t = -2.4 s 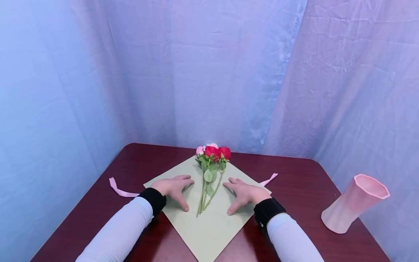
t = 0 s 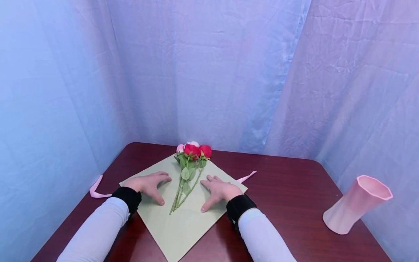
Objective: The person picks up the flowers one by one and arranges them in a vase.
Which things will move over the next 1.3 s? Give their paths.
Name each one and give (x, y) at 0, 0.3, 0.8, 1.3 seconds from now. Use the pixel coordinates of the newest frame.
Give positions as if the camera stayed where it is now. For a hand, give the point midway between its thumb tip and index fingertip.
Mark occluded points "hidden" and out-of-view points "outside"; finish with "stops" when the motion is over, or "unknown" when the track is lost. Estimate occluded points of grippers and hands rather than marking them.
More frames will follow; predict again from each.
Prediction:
left hand: (170, 191) (170, 190) (171, 176) (182, 165)

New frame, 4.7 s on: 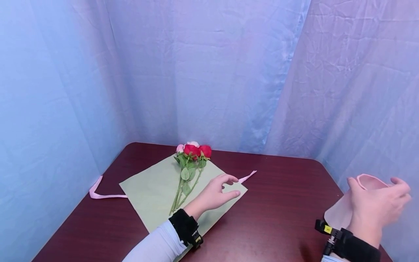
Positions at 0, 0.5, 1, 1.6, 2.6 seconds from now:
pink ceramic vase: (348, 205) (333, 197) (311, 189) (286, 186) (250, 186)
left hand: (240, 187) (235, 184) (226, 183) (214, 180) (197, 177)
right hand: (377, 178) (353, 169) (325, 162) (295, 157) (256, 161)

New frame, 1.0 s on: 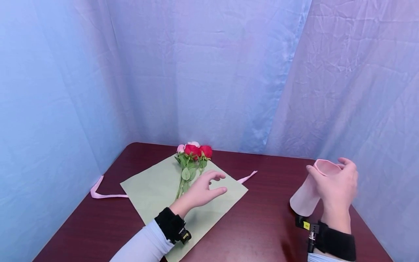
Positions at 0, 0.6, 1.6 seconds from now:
pink ceramic vase: (312, 189) (286, 186) (250, 186)
left hand: (227, 183) (215, 180) (198, 177)
right hand: (326, 162) (296, 158) (256, 161)

